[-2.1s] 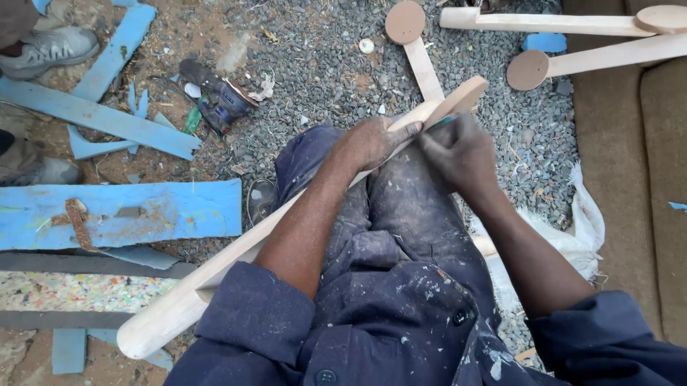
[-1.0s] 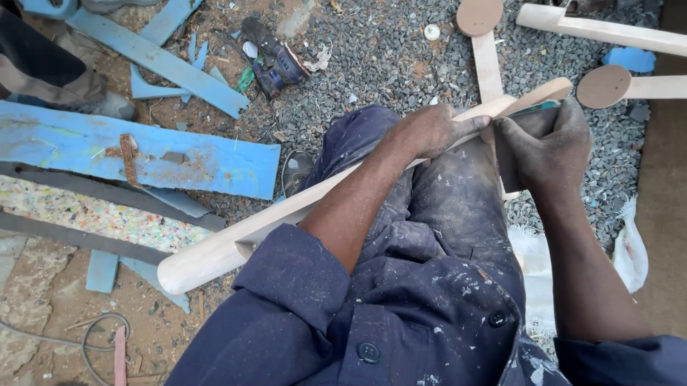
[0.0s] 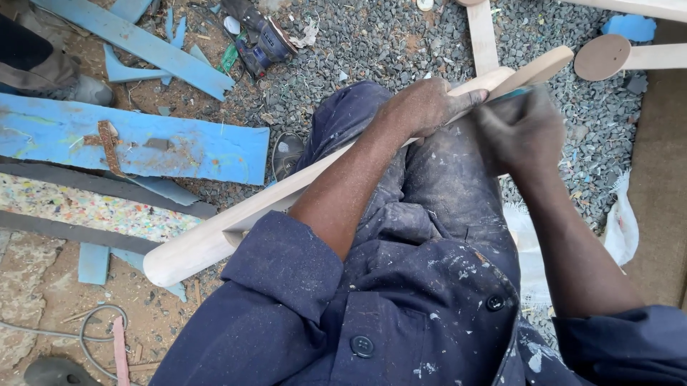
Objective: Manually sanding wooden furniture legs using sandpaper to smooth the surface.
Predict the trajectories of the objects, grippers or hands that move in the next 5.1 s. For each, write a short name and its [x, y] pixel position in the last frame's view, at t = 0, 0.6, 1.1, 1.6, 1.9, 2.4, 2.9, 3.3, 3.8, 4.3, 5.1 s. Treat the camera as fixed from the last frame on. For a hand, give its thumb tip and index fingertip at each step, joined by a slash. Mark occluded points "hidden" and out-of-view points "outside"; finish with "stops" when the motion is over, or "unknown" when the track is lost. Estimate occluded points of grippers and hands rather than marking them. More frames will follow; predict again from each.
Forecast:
dark sandpaper sheet: [502, 116] [506, 111] [532, 96] [506, 111] [512, 112] [530, 107] [535, 109] [626, 99] [569, 83] [544, 90] [524, 100]
left hand: [483, 97]/[447, 118] [479, 91]/[451, 111] [479, 96]/[451, 108] [483, 95]/[461, 95] [484, 97]/[463, 90] [483, 102]/[461, 103] [482, 94]/[454, 117] [481, 90]/[450, 120] [483, 85]/[454, 111] [477, 92]/[463, 102] [477, 86]/[460, 101]
right hand: [479, 111]/[509, 100] [485, 103]/[517, 104] [500, 84]/[549, 84] [478, 111]/[520, 106] [484, 101]/[527, 104] [512, 87]/[554, 92] [517, 94]/[553, 94] [627, 54]/[674, 63] [561, 41]/[608, 54] [544, 47]/[568, 62] [491, 87]/[549, 74]

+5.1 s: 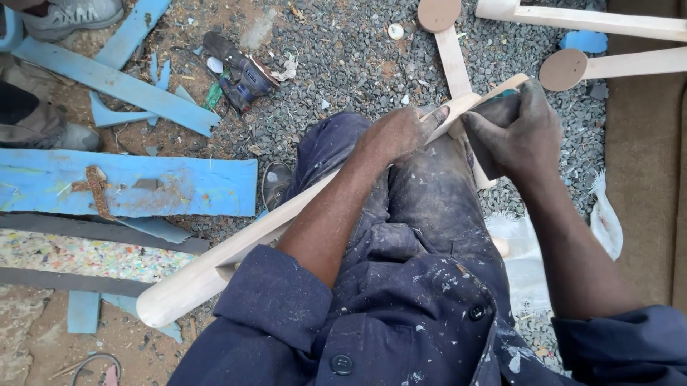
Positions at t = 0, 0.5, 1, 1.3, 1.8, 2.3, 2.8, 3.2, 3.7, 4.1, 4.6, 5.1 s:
wooden furniture leg with round disc: [311, 195] [313, 195] [312, 193] [312, 194] [312, 193] [307, 197] [306, 197] [307, 197] [325, 200] [325, 201] [336, 194] [330, 196]
dark sandpaper sheet: [492, 123] [468, 138] [489, 127] [487, 125] [474, 139] [497, 129] [479, 140] [502, 143] [524, 131] [521, 157] [494, 162] [535, 144]
left hand: [447, 113]/[434, 125] [447, 112]/[431, 131] [451, 121]/[433, 135] [452, 120]/[424, 143] [454, 120]/[427, 131] [449, 122]/[434, 118] [448, 122]/[435, 118] [448, 123]/[435, 122] [450, 144]/[426, 134] [447, 153]/[422, 133] [442, 152]/[422, 131] [455, 145]/[427, 134]
right hand: [461, 113]/[511, 99] [451, 137]/[482, 122] [466, 117]/[504, 108] [463, 119]/[499, 112] [449, 136]/[483, 125] [482, 102]/[523, 107] [463, 119]/[502, 124] [500, 116]/[517, 126] [514, 99]/[555, 103] [513, 127]/[566, 125] [478, 143]/[545, 121] [529, 115]/[598, 107]

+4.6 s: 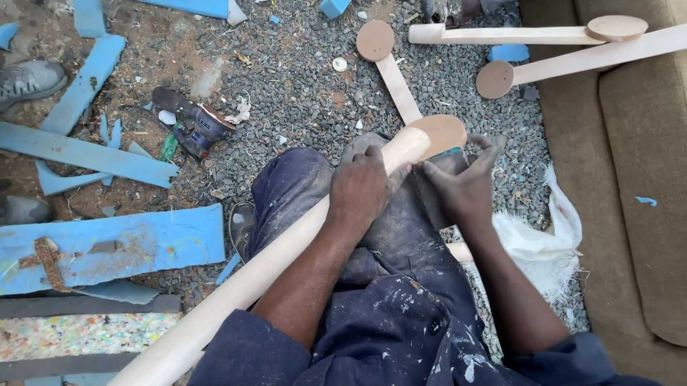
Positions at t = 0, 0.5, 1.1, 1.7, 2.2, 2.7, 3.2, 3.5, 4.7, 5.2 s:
wooden furniture leg with round disc: [301, 234] [295, 237] [266, 235] [275, 229] [283, 227] [312, 235] [317, 222] [325, 223] [329, 254] [327, 256]
dark sandpaper sheet: [440, 180] [471, 159] [430, 161] [476, 114] [439, 151] [465, 197] [470, 187] [467, 177] [460, 117] [464, 112]
left hand: [394, 178]/[372, 162] [402, 170]/[377, 163] [382, 176]/[370, 156] [370, 172]/[363, 165] [373, 170]/[363, 165] [413, 198]/[397, 164] [420, 181]/[400, 153] [420, 180]/[399, 158] [417, 201]/[406, 169] [415, 207]/[404, 190]
right hand: [422, 165]/[475, 138] [460, 135]/[514, 120] [407, 167]/[440, 154] [455, 109]/[488, 104] [429, 129]/[466, 124] [478, 163]/[483, 169] [473, 147]/[472, 159] [463, 157]/[467, 150] [482, 143]/[454, 103] [500, 134]/[463, 109]

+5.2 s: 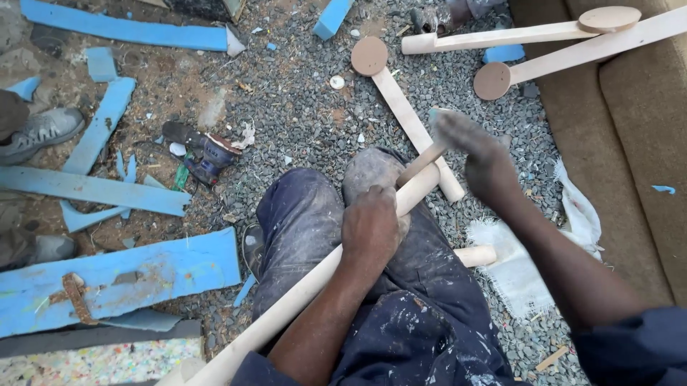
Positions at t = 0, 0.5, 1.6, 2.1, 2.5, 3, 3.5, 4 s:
wooden furniture leg with round disc: [317, 279] [315, 283] [284, 273] [311, 172] [318, 172] [276, 147] [269, 130] [307, 124]
dark sandpaper sheet: [438, 127] [441, 125] hidden hidden [415, 201] [370, 228] [415, 203] [391, 227]
left hand: [401, 223]/[388, 206] [398, 218]/[392, 204] [388, 221]/[397, 200] [369, 205]/[335, 175] [358, 174]/[346, 172] [305, 150]/[290, 137] [303, 154]/[261, 122] [331, 155]/[297, 122]
right hand: [476, 144]/[435, 123] [461, 141]/[434, 114] [459, 177]/[443, 157] [440, 220]/[444, 191] [424, 233]/[422, 200] [365, 274]/[363, 216] [424, 175]/[391, 168] [396, 220]/[385, 176]

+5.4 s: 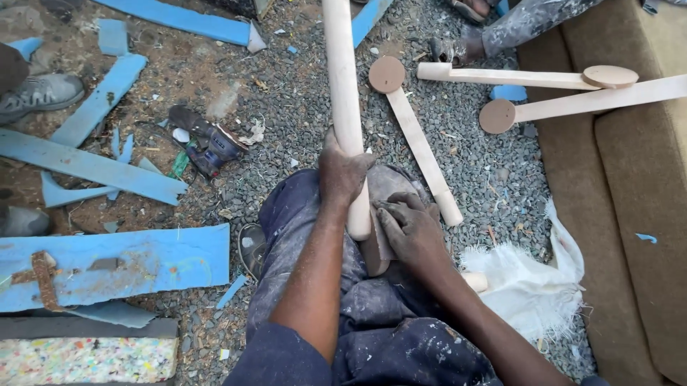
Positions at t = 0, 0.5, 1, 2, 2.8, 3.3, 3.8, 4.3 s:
wooden furniture leg with round disc: [345, 96] [345, 98] [347, 107] [339, 104] [344, 109] [342, 113] [344, 115] [334, 117]
dark sandpaper sheet: [389, 220] [391, 209] [397, 223] [401, 221] [385, 206] [396, 212] hidden hidden
left hand: [370, 160]/[343, 130] [369, 161]/[352, 139] [372, 162]/[356, 141] [367, 163]/[352, 133] [372, 165]/[349, 129] [371, 164]/[352, 135] [370, 163]/[357, 137] [358, 158]/[348, 132]
right hand: [382, 213]/[376, 210] [370, 224]/[375, 205] [377, 244]/[380, 219] [375, 254]/[378, 225] [368, 209]/[367, 204] [375, 235]/[375, 226] [376, 202]/[379, 206] [379, 201]/[381, 213]

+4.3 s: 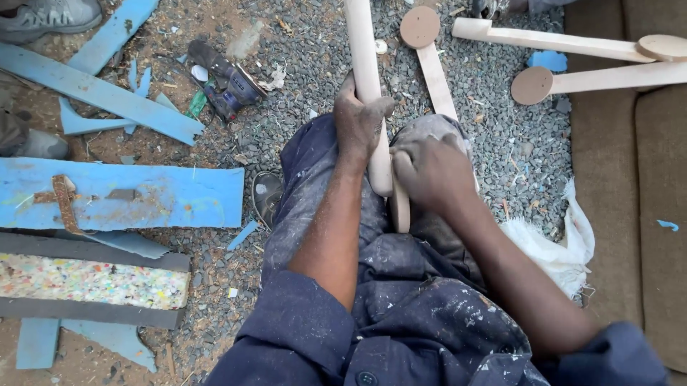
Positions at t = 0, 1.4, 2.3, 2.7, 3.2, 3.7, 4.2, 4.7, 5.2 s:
wooden furniture leg with round disc: [365, 56] [349, 52] [357, 56] [356, 49] [361, 49] [366, 49] [368, 50] [379, 53] [378, 50]
dark sandpaper sheet: hidden [451, 197] [453, 193] [413, 177] [456, 187] [455, 198] [431, 175] [412, 170] [451, 179]
left hand: [386, 106]/[377, 76] [386, 100]/[366, 79] [389, 99]/[369, 80] [389, 99]/[370, 81] [397, 101]/[365, 80] [399, 100]/[359, 75] [401, 103]/[367, 77] [399, 107]/[379, 74] [398, 105]/[376, 61]
right hand: [404, 155]/[403, 169] [436, 214]/[450, 173] [452, 197]/[438, 158] [410, 184]/[403, 151] [435, 193]/[449, 167] [436, 202]/[454, 180] [411, 187]/[430, 152] [415, 181]/[406, 159] [450, 167]/[433, 146]

